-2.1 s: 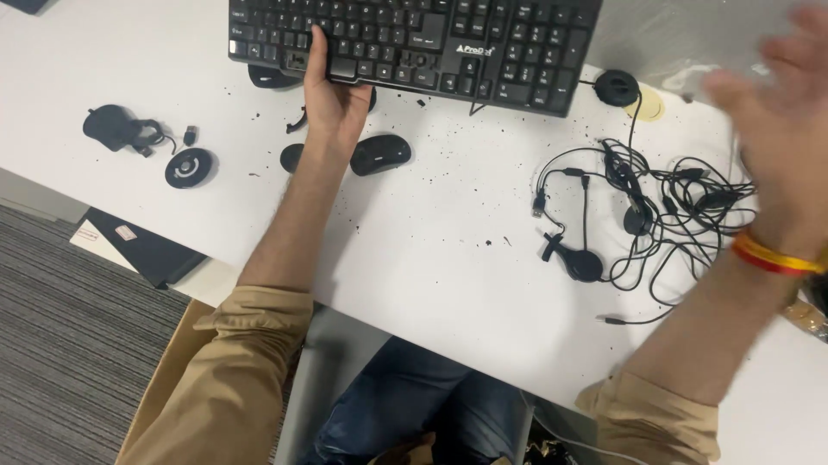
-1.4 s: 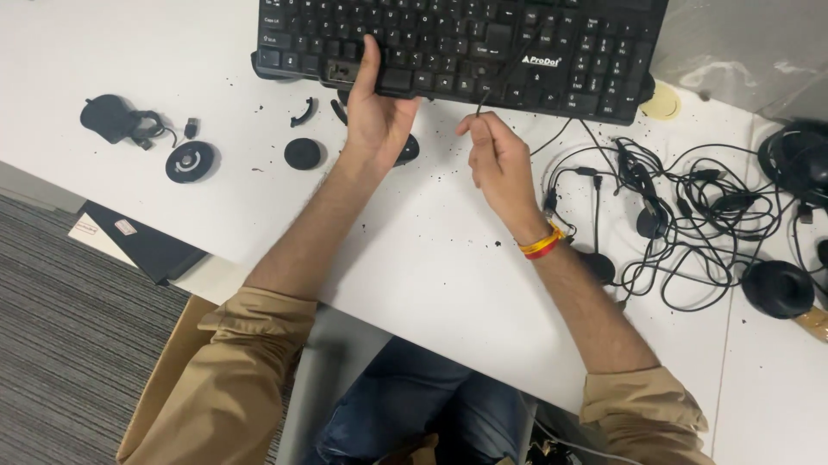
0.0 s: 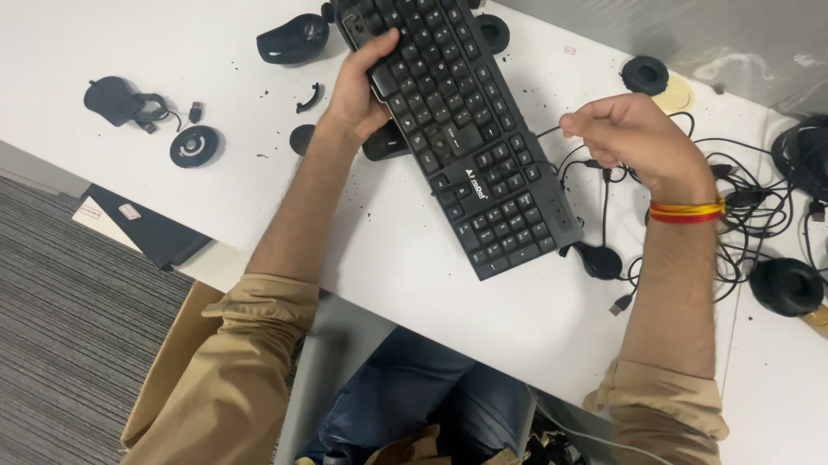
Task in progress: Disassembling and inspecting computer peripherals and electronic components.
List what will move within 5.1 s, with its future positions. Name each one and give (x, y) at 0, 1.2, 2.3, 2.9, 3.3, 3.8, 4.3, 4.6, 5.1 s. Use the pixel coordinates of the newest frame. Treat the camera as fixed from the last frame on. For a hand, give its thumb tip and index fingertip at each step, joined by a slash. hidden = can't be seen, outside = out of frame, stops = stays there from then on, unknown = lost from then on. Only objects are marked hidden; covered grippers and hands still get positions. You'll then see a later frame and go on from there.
black keyboard: (446, 116) (478, 55) (447, 106) (444, 66) (453, 43) (438, 31) (443, 61) (455, 65) (474, 105)
left hand: (389, 32)/(414, 33) (364, 34)/(393, 27) (386, 38)/(415, 37) (384, 29)/(401, 22) (368, 34)/(391, 26) (357, 31)/(387, 23) (387, 53)/(408, 49) (393, 56)/(414, 51) (409, 54)/(440, 52)
right hand: (568, 127)/(567, 134) (473, 155)/(466, 185) (553, 109)/(540, 130) (553, 104)/(535, 103) (505, 121)/(493, 149) (481, 135)/(479, 167) (476, 152)/(472, 181) (481, 156)/(479, 184) (544, 164)/(533, 174)

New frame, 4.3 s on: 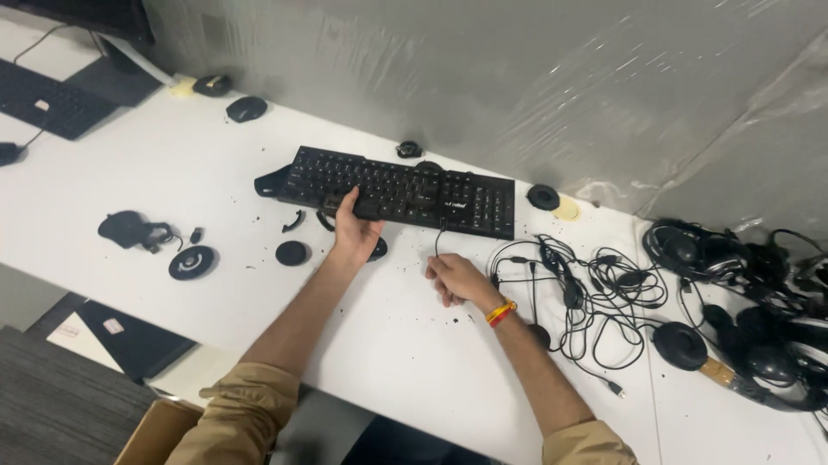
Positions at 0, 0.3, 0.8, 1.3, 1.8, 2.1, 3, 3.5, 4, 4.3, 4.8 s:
black keyboard: (399, 192) (409, 195) (425, 222) (418, 233) (419, 222) (406, 195) (395, 202) (412, 232) (409, 200) (402, 191) (400, 188)
left hand: (354, 189)/(371, 186) (359, 191)/(375, 187) (372, 189)/(395, 187) (375, 186)/(404, 187) (381, 188)/(403, 186) (359, 178)/(376, 172) (332, 178)/(356, 169) (374, 185)/(399, 184) (372, 187)/(379, 178) stops
right hand: (432, 259)/(432, 282) (436, 261)/(438, 285) (489, 264)/(482, 274) (493, 272)/(487, 274) (519, 214)/(522, 229) (515, 205)/(506, 223) (446, 268)/(452, 275) (499, 223)/(500, 245) (490, 220)/(477, 221) (475, 225)/(477, 223) (473, 224)/(470, 224)

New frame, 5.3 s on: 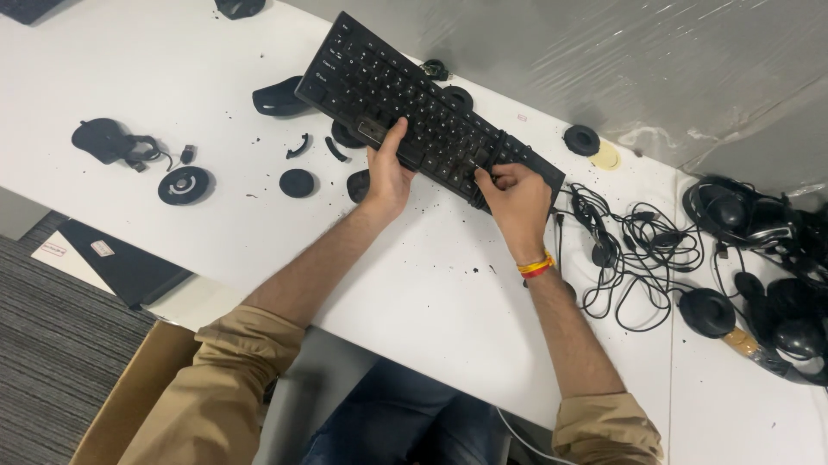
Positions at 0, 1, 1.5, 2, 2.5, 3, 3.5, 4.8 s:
black keyboard: (427, 120) (444, 149) (468, 146) (477, 142) (477, 142) (443, 157) (439, 126) outside
left hand: (401, 122)/(402, 110) (410, 137)/(421, 144) (449, 195)/(444, 195) (494, 240)/(520, 206) (510, 267)/(529, 233) (412, 206)/(451, 127) (403, 167)/(454, 84) outside
right hand: (480, 174)/(494, 172) (481, 176)/(499, 162) (485, 202)/(500, 169) (548, 233)/(547, 190) (490, 235)/(490, 211) (488, 255)/(503, 229) (517, 239)/(532, 227) outside

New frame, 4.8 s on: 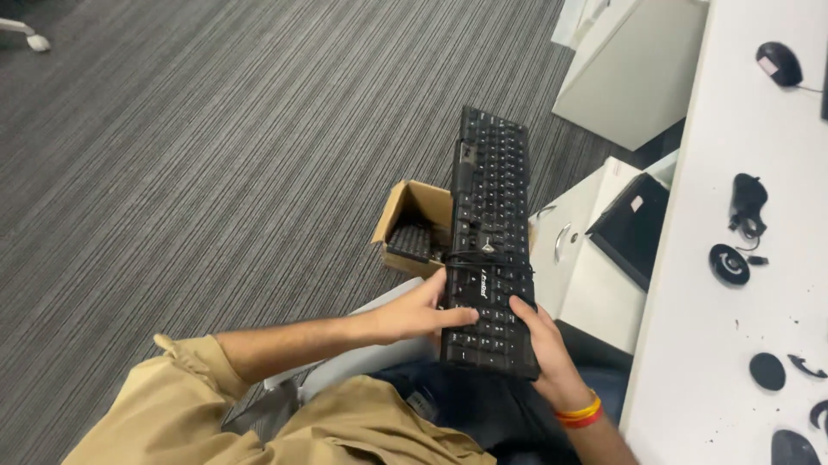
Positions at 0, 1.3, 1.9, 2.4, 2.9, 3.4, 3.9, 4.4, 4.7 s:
black keyboard: (492, 239) (414, 217) (413, 215) (420, 210) (415, 214) (411, 224) (413, 224) (409, 231) (393, 231)
left hand: (472, 313)/(472, 280) (402, 228)/(404, 229) (400, 227)/(414, 215) (404, 211)/(412, 205) (395, 221)/(408, 211) (392, 229)/(403, 221) (392, 234)/(405, 221) (373, 257)/(395, 227) (395, 233)/(404, 223)
right hand: (516, 298)/(499, 291) (517, 216)/(507, 232) (525, 279)/(524, 272) (531, 284)/(534, 276) (532, 286)/(537, 276) (531, 303)/(538, 290) (534, 304)/(541, 290) (610, 302)/(614, 297) (686, 407)/(695, 404)

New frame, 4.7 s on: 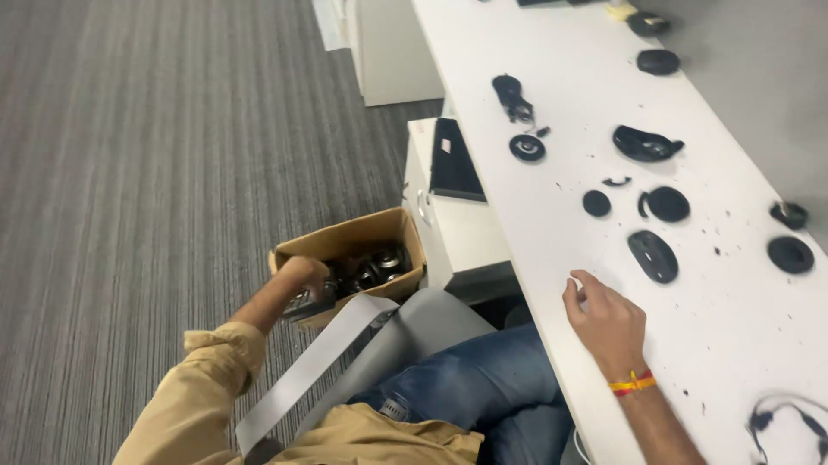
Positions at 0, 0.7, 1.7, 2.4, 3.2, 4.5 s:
flat black mouse shell: (652, 256) (664, 219) (694, 73) stops
black ring ear pad: (789, 253) (789, 253) (818, 205) outside stops
small black foam disc: (596, 203) (596, 203) (596, 203) (596, 203) (596, 203) (618, 123)
black disc with silver ring: (527, 147) (527, 147) (527, 147) (527, 147) (554, 99) (605, 111)
black mouse piece with bundled USB cable: (511, 97) (511, 97) (511, 97) (511, 97) (511, 97) (595, 88)
left hand: (313, 297)/(317, 284) (625, 246)/(667, 223) (730, 251)/(758, 245) (635, 195)/(644, 180) (539, 110)/(544, 98) (614, 126)/(629, 118)
right hand: (573, 280)/(576, 273) (701, 295)/(711, 294) (729, 311)/(746, 306) (807, 371)/(815, 372) outside outside

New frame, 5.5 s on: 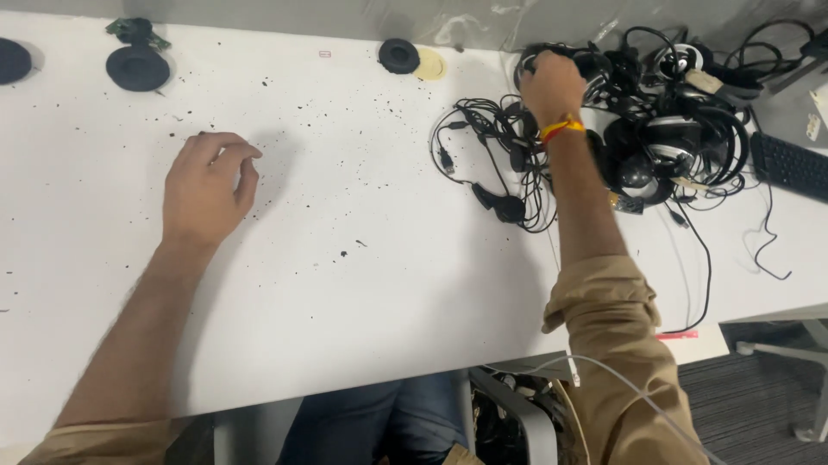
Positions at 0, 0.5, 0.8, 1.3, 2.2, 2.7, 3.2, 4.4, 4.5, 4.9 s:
large black headphones: (556, 72) (530, 69) (538, 68) (381, 86) stops
black wired mouse: hidden hidden hidden (404, 108) (233, 150) (131, 170) (93, 102) (174, 77) (163, 74) (166, 106)
left hand: (245, 162)/(251, 158) (239, 169)/(244, 162) (249, 167)/(253, 162) (348, 154)/(326, 114) (243, 189)/(214, 128) (176, 201)/(168, 135) (100, 88)/(63, 3) (150, 64)/(153, 31) (149, 69)/(147, 33) (174, 121)/(180, 75)
right hand: (526, 73)/(537, 69) (536, 84)/(558, 49) (564, 60)/(599, 23) (434, 65)/(455, 23) (417, 157)/(387, 80) (242, 191)/(210, 148) (189, 92)/(176, 85) (163, 142)/(174, 135) (163, 138)/(173, 131) (185, 143)/(192, 123)

